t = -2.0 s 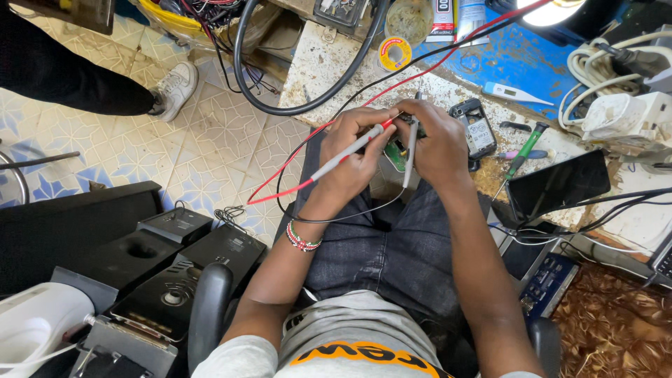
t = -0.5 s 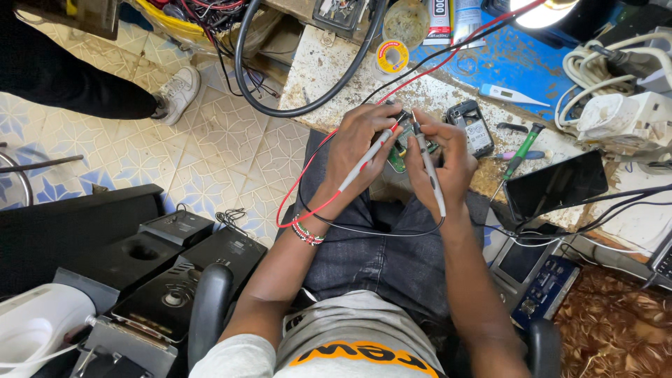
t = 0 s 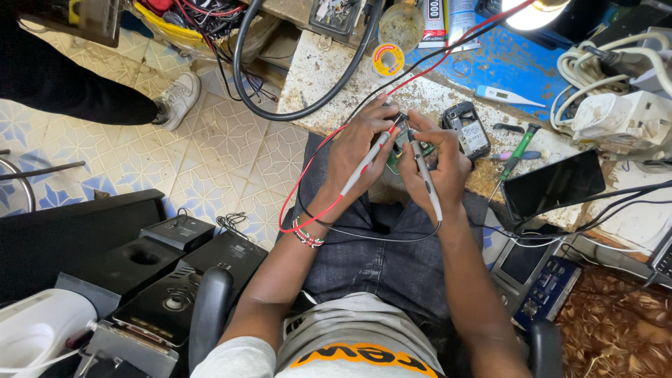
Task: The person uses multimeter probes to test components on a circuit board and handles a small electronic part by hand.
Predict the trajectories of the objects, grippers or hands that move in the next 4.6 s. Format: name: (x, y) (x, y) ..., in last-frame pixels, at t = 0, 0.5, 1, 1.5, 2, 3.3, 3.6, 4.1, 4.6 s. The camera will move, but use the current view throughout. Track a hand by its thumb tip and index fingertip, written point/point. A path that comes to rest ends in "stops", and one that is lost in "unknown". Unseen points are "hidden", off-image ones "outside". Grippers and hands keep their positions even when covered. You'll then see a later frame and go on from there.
grey multimeter probe with black lead: (425, 176) (415, 175) (409, 171) (406, 172) (409, 172) stops

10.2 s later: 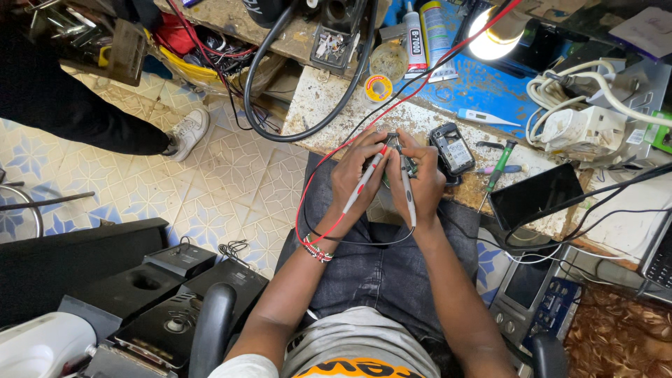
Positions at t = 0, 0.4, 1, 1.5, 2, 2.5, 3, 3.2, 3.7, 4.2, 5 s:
grey multimeter probe with red lead: (363, 181) (364, 180) (362, 180) (362, 178) (362, 176) (345, 234) (344, 271) (346, 278) (359, 299) (366, 310) (362, 304)
grey multimeter probe with black lead: (407, 188) (407, 187) (407, 187) (406, 190) (405, 171) (458, 257) (484, 306) (480, 308) (477, 317) (477, 322) (475, 332)
flat black phone battery: (392, 140) (391, 139) (391, 140) (390, 140) (392, 140) (414, 219) (412, 240) (410, 244) (416, 252) (418, 263) (413, 262)
left hand: (390, 150)/(384, 144) (390, 150)/(385, 144) (389, 149)/(383, 145) (391, 148)/(384, 143) (393, 149)/(384, 145) (392, 204)/(422, 195) (414, 242)/(436, 226) (410, 245)/(434, 258) (422, 259)/(441, 235) (429, 264)/(439, 239) (425, 268)/(444, 244)
right hand: (394, 153)/(404, 154) (393, 153)/(404, 154) (393, 151)/(403, 155) (395, 155)/(404, 150) (392, 139)/(394, 128) (425, 212)/(430, 197) (467, 281)/(477, 239) (455, 278)/(475, 258) (455, 298)/(469, 278) (454, 303)/(467, 283) (435, 306)/(449, 292)

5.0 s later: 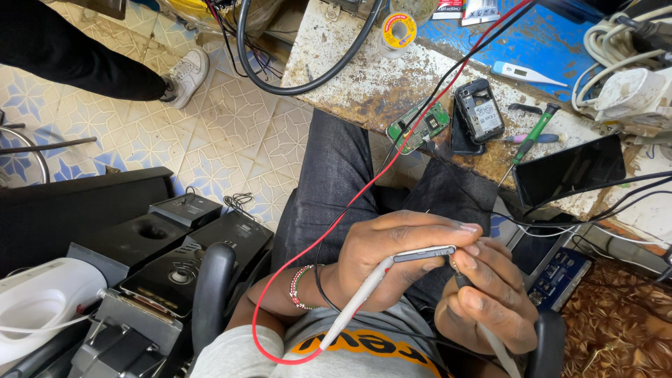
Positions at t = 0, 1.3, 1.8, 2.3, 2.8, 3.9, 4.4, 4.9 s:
grey multimeter probe with red lead: (360, 297) (368, 274) (366, 277) (373, 292) (365, 298) (368, 304) (366, 309) (361, 299)
grey multimeter probe with black lead: (486, 328) (460, 312) (475, 310) (496, 318) (470, 310) (474, 323) (468, 319) (478, 320)
flat black phone battery: (424, 253) (426, 219) (423, 225) (424, 239) (423, 243) (424, 247) (424, 251) (422, 242)
left hand: (438, 262)/(465, 235) (439, 231)/(461, 208) (435, 234)/(462, 209) (434, 235)/(452, 216) (434, 253)/(458, 223) (436, 249)/(452, 221) (437, 256)/(457, 229) (433, 253)/(453, 227)
right hand: (443, 292)/(461, 283) (429, 278)/(434, 275) (450, 281)/(462, 259) (477, 292)/(475, 271) (447, 273)/(452, 278) (454, 278)/(456, 276) (445, 268)/(447, 284) (459, 301)/(468, 287)

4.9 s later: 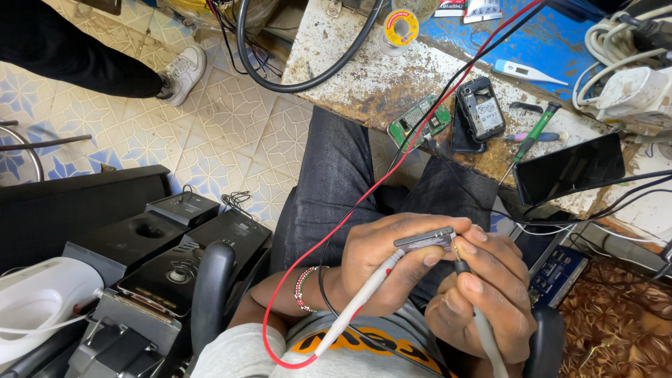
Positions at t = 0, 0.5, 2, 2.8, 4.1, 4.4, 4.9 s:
grey multimeter probe with red lead: (362, 297) (363, 301) (370, 315) (372, 310) (372, 316) (358, 294) (358, 294)
flat black phone battery: (424, 240) (426, 244) (429, 259) (429, 254) (433, 256) (425, 239) (424, 239)
left hand: (435, 251)/(455, 225) (435, 253)/(459, 226) (435, 257)/(461, 234) (442, 254)/(459, 227) (445, 264)/(467, 237) (434, 249)/(454, 232) (434, 248)/(452, 224)
right hand: (461, 299)/(470, 285) (468, 312)/(478, 292) (466, 281)/(474, 288) (466, 310)/(476, 297) (454, 282)/(454, 301) (471, 304)/(498, 293) (472, 304)/(493, 281)

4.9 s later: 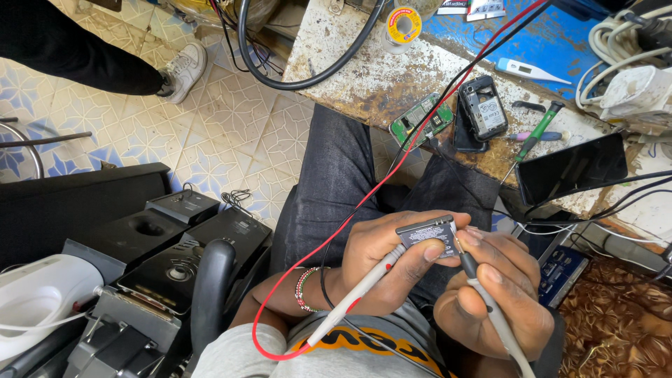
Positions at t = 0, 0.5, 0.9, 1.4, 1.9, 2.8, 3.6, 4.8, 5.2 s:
grey multimeter probe with red lead: (359, 292) (366, 295) (372, 310) (378, 311) (378, 309) (374, 282) (354, 156) (344, 158) (339, 156)
grey multimeter probe with black lead: (495, 313) (498, 313) (508, 324) (501, 330) (501, 326) (504, 299) (440, 157) (439, 149) (438, 149)
flat black phone battery: (426, 236) (429, 236) (429, 252) (430, 260) (430, 257) (425, 222) (385, 109) (385, 103) (388, 104)
left hand: (436, 246)/(454, 222) (439, 247)/(460, 221) (442, 256)/(466, 232) (443, 252)/(460, 233) (445, 251)/(459, 229) (428, 225)/(449, 200) (386, 117)/(398, 97) (387, 128)/(366, 75) (397, 136)/(372, 124)
right hand: (475, 302)/(495, 279) (478, 299)/(497, 276) (488, 313)/(504, 293) (486, 336)/(504, 310) (485, 321)/(502, 298) (484, 279)/(498, 258) (400, 123)/(413, 111) (402, 114)/(409, 108) (401, 114)/(411, 109)

